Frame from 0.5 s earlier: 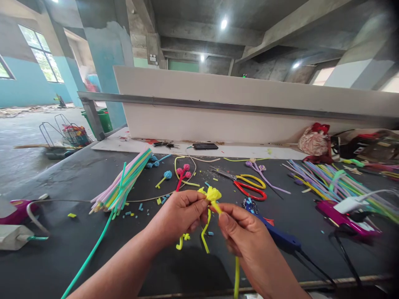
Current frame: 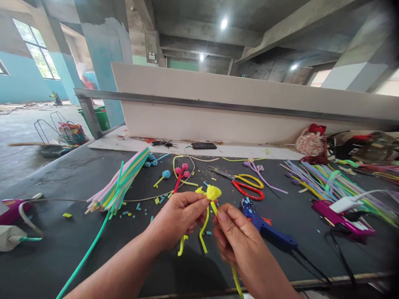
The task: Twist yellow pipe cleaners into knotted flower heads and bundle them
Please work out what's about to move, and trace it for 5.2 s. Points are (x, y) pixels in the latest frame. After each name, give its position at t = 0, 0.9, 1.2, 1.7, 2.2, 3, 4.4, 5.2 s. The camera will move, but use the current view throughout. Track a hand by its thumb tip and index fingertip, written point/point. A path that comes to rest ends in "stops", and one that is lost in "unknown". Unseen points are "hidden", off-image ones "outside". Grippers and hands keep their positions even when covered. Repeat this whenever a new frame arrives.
long yellow pipe cleaner: (231, 255) (227, 257) (226, 260) (225, 263) (225, 266) (216, 226) (217, 222) (228, 266)
yellow pipe cleaner flower with stem: (212, 196) (214, 196) (215, 196) (216, 199) (217, 200) (216, 215) (217, 207) (225, 206)
left hand: (212, 199)/(206, 216) (211, 198)/(210, 212) (213, 199)/(213, 207) (218, 205)/(215, 215) (216, 204)/(214, 219) (206, 217)/(208, 232) (207, 212)/(209, 226) (223, 216)/(223, 217)
right hand: (216, 209)/(220, 229) (214, 210)/(212, 226) (214, 210)/(211, 224) (213, 209)/(210, 225) (212, 208)/(209, 225) (227, 232)/(227, 245) (215, 224)/(212, 232) (224, 212)/(224, 203)

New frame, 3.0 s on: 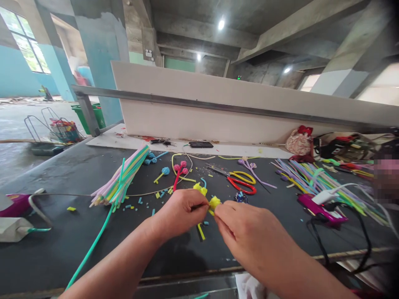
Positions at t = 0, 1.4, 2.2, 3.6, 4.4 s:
long yellow pipe cleaner: (213, 214) (215, 210) (224, 245) (249, 240) (237, 242)
yellow pipe cleaner flower with stem: (214, 204) (215, 197) (221, 197) (227, 193) (225, 192)
left hand: (204, 206)/(206, 219) (206, 201)/(208, 213) (219, 204)/(219, 206) (233, 193)/(226, 197) (232, 199)/(221, 203)
right hand: (223, 219)/(223, 229) (213, 212)/(210, 219) (220, 201)/(221, 194) (229, 199)/(228, 206) (226, 198)/(226, 204)

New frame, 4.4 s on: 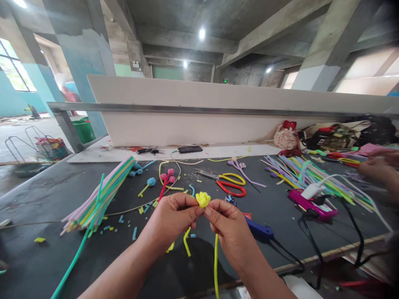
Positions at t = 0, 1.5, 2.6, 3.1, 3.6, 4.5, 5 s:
long yellow pipe cleaner: (216, 257) (218, 266) hidden (214, 267) (215, 283) (221, 268) (217, 270)
yellow pipe cleaner flower with stem: (203, 201) (213, 201) (209, 206) (208, 208) (194, 221) (208, 208) (205, 207)
left hand: (208, 208)/(200, 213) (208, 219)/(214, 214) (210, 213)/(205, 222) (204, 211)/(203, 209) (200, 225)/(207, 219) (211, 220)/(206, 224) (205, 213)/(197, 221)
right hand: (204, 208)/(206, 213) (212, 203)/(211, 214) unknown

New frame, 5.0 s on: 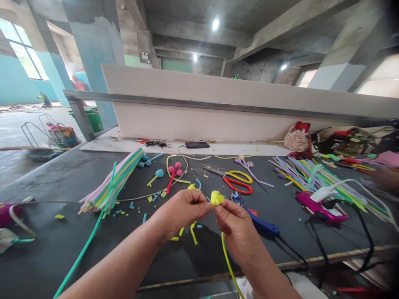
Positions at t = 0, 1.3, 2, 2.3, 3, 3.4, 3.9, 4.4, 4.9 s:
long yellow pipe cleaner: (227, 257) (229, 252) (208, 253) (143, 236) (154, 189) (191, 259) (202, 254) (205, 248) (185, 261)
yellow pipe cleaner flower with stem: (216, 199) (219, 200) (224, 195) (219, 202) (220, 206) (224, 217) (224, 210) (225, 211) (220, 212)
left hand: (217, 204)/(207, 212) (218, 205)/(208, 205) (214, 211)/(223, 211) (212, 206)/(213, 211) (211, 204)/(214, 212) (215, 215)/(221, 216) (212, 218)/(221, 219) (221, 209)/(218, 207) (219, 212)/(218, 214)
right hand: (213, 205)/(213, 208) (216, 206)/(216, 204) (222, 201)/(223, 205) (216, 207)/(216, 216) (228, 197)/(221, 202) (221, 211)/(224, 213) (225, 210)/(226, 213) (225, 214)/(222, 210) (221, 211)/(221, 211)

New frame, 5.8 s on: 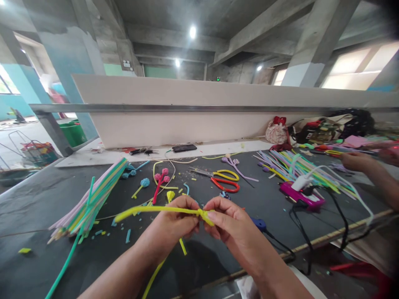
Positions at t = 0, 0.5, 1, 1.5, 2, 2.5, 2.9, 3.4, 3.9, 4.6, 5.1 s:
long yellow pipe cleaner: (161, 264) (147, 276) (149, 266) (141, 273) (148, 262) (155, 263) (149, 263) (145, 264) (142, 266) hidden hidden
yellow pipe cleaner flower with stem: (203, 216) (209, 242) (205, 238) (223, 204) (220, 195) (207, 212) (204, 216) (206, 216) (206, 216) (204, 217) (197, 206)
left hand: (202, 220)/(198, 215) (206, 233)/(204, 240) (199, 237)/(202, 246) (192, 223)/(194, 228) (194, 207)/(192, 204) (199, 217)/(192, 213) (192, 223)/(190, 220) (192, 223)/(193, 220) (189, 214)/(185, 208) (199, 225)/(205, 230) (193, 211)/(193, 224)
right hand: (206, 213)/(207, 212) (206, 232)/(210, 232) (202, 227)/(206, 228) (226, 199)/(226, 201) (229, 196)/(227, 182) (194, 214)/(198, 203) (193, 221)/(198, 208) (193, 217)/(203, 206) (195, 221)/(203, 206) (200, 219)/(202, 206) (194, 209)/(199, 214)

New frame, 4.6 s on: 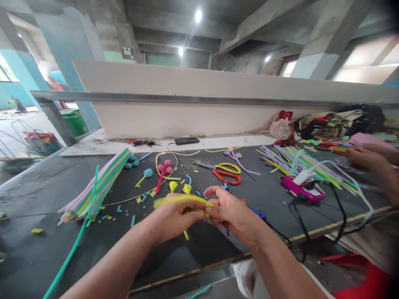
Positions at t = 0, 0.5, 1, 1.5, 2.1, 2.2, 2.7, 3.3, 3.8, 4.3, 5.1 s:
long yellow pipe cleaner: hidden hidden hidden hidden outside outside outside (145, 242) (138, 251) (142, 245) (154, 244)
yellow pipe cleaner flower with stem: (207, 205) (201, 195) (203, 196) (204, 196) (201, 201) (201, 201) (201, 205) (201, 212) (202, 203) stops
left hand: (202, 212)/(208, 217) (197, 200)/(196, 212) (196, 202)/(194, 213) (195, 201)/(194, 211) (189, 204)/(192, 210) (190, 204)/(193, 209) (186, 207)/(190, 214) (198, 199)/(200, 201) (192, 198)/(200, 191) (194, 200)/(201, 197) (197, 199)/(198, 200)
right hand: (204, 207)/(205, 195) (198, 197)/(202, 202) (199, 197)/(201, 203) (198, 197)/(199, 202) (198, 207)/(203, 214) (199, 207)/(203, 213) (199, 214)/(205, 221) (197, 207)/(196, 205) (203, 200)/(204, 200) (204, 200)/(204, 198) (204, 199)/(205, 196)

